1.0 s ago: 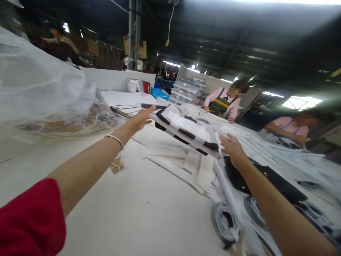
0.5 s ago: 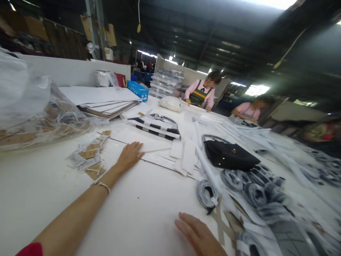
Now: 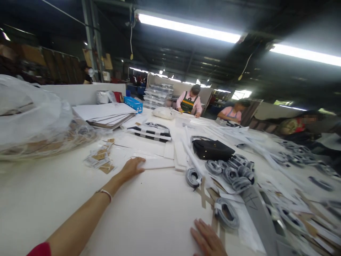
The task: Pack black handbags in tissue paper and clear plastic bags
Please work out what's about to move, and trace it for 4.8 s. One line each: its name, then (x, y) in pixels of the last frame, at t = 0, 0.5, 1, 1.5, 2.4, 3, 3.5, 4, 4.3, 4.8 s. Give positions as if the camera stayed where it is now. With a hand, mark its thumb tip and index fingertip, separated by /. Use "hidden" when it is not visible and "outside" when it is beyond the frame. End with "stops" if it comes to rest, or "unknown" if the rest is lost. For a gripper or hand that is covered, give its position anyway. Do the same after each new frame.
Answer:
white paper strip: (157, 163) (162, 180) (163, 180) (183, 181) (180, 174) (179, 178) (181, 176) (187, 176) (191, 176) (191, 176)
black handbag with gold clasp: (213, 149) (213, 149) (213, 149) (213, 149) (210, 148) (211, 145) (221, 114) (158, 240) outside (153, 224)
left hand: (142, 169)/(145, 161) (145, 188)/(148, 177) (145, 190)/(147, 178) (167, 192)/(167, 182) (163, 187)/(170, 177) (168, 200)/(175, 185) (169, 191)/(172, 181) unknown
right hand: (195, 250)/(191, 231) (199, 247)/(196, 232) (207, 251)/(204, 238) (219, 248)/(213, 241) (213, 158)/(209, 151) (217, 143)/(218, 143) (236, 121)/(237, 116) outside outside outside

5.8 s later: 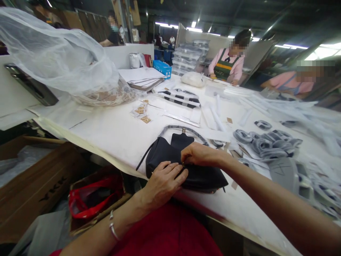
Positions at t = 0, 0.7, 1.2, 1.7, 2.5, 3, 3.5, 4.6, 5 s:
black handbag with gold clasp: (182, 164) (183, 162) (185, 160) (177, 160) (184, 139) (190, 136) stops
coiled strap in clear wrap: (247, 165) (247, 165) (247, 165) (247, 165) (247, 165) (247, 165) (243, 166) (232, 160) (232, 160)
left hand: (183, 183)/(189, 172) (172, 180)/(178, 161) (166, 156)/(167, 145) (160, 144)/(157, 139) (188, 156)/(174, 144) (190, 156)/(179, 137) (178, 161)/(173, 145) (179, 161)/(175, 146) (179, 161)/(177, 148)
right hand: (188, 162)/(183, 166) (202, 170)/(196, 155) (210, 174)/(210, 158) (218, 176)/(214, 159) (193, 165)/(189, 158) (206, 182)/(202, 175) (244, 172)/(250, 166) (258, 172)/(257, 167) (257, 161)/(261, 164)

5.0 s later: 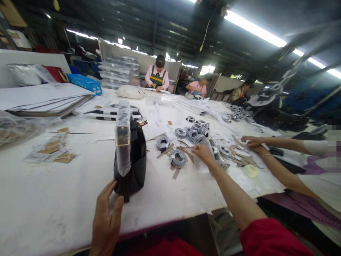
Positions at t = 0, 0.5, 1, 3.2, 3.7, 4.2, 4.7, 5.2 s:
black handbag with gold clasp: (131, 159) (130, 159) (131, 160) (130, 161) (130, 161) (130, 162) (119, 166) (119, 166)
small clear plastic sleeve: hidden hidden hidden (140, 236) outside (103, 247) (90, 245) (92, 253)
left hand: (121, 197)/(116, 181) (121, 198)/(115, 181) (121, 204)/(116, 189) (150, 203)/(154, 193) (138, 232)/(144, 227) (111, 237)/(114, 239) (91, 251)/(94, 254) (98, 254)/(104, 250)
right hand: (192, 150)/(195, 151) (198, 149)/(199, 144) (188, 188)/(186, 182) (221, 176)/(223, 175) (125, 231)/(127, 227) (128, 203)/(131, 198) (102, 227)/(109, 224) (99, 234)/(108, 230)

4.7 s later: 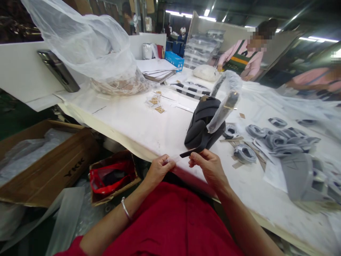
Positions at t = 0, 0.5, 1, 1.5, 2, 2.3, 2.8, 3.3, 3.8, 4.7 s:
black handbag with gold clasp: (204, 125) (205, 125) (206, 125) (205, 126) (207, 126) (206, 126) (209, 123) (208, 119) (207, 119) (206, 122)
small clear plastic sleeve: (174, 159) (175, 164) (179, 162) (190, 165) (189, 165) (186, 166) (197, 147) (194, 150) (198, 145) (203, 141)
left hand: (175, 162)/(174, 165) (180, 166)/(179, 167) (186, 163)/(184, 162) (189, 156)/(187, 159) (192, 155)/(190, 158) (192, 148)/(191, 154) (202, 127)/(201, 133) (202, 133)/(197, 136) (198, 140)/(202, 136) (202, 150)/(212, 141)
right hand: (192, 153)/(190, 155) (190, 155)/(190, 158) (191, 155)/(190, 158) (197, 157)/(195, 158) (195, 157)/(195, 161) (204, 154)/(200, 153) (211, 140)/(206, 143) (205, 134)/(203, 141) (203, 132)/(203, 141) (204, 130)/(208, 141)

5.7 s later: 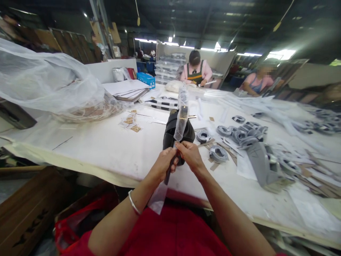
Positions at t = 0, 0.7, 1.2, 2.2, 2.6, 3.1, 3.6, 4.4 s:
black handbag with gold clasp: (179, 133) (181, 137) (183, 136) (178, 136) (175, 135) (174, 135) stops
small clear plastic sleeve: (163, 188) (168, 179) (169, 178) (169, 183) (169, 175) (171, 197) (173, 192) (167, 188)
left hand: (177, 146)/(178, 155) (181, 150)/(178, 155) (182, 151)/(178, 154) (179, 151)/(178, 157) (177, 151)/(175, 159) (176, 152)/(178, 159) (178, 153)/(179, 161) (175, 158)/(176, 164)
right hand: (176, 142)/(180, 153) (249, 155)/(244, 159) (283, 168)/(284, 173) (221, 162)/(222, 167) (174, 148)/(181, 153) (176, 150)/(179, 155) (178, 153)/(178, 160) (175, 156)/(170, 150)

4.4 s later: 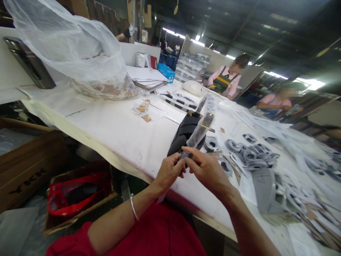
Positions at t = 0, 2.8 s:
small clear plastic sleeve: (168, 186) (164, 173)
left hand: (185, 160)/(185, 165) (182, 211)/(184, 199)
right hand: (187, 158)/(182, 150) (202, 141)/(202, 141)

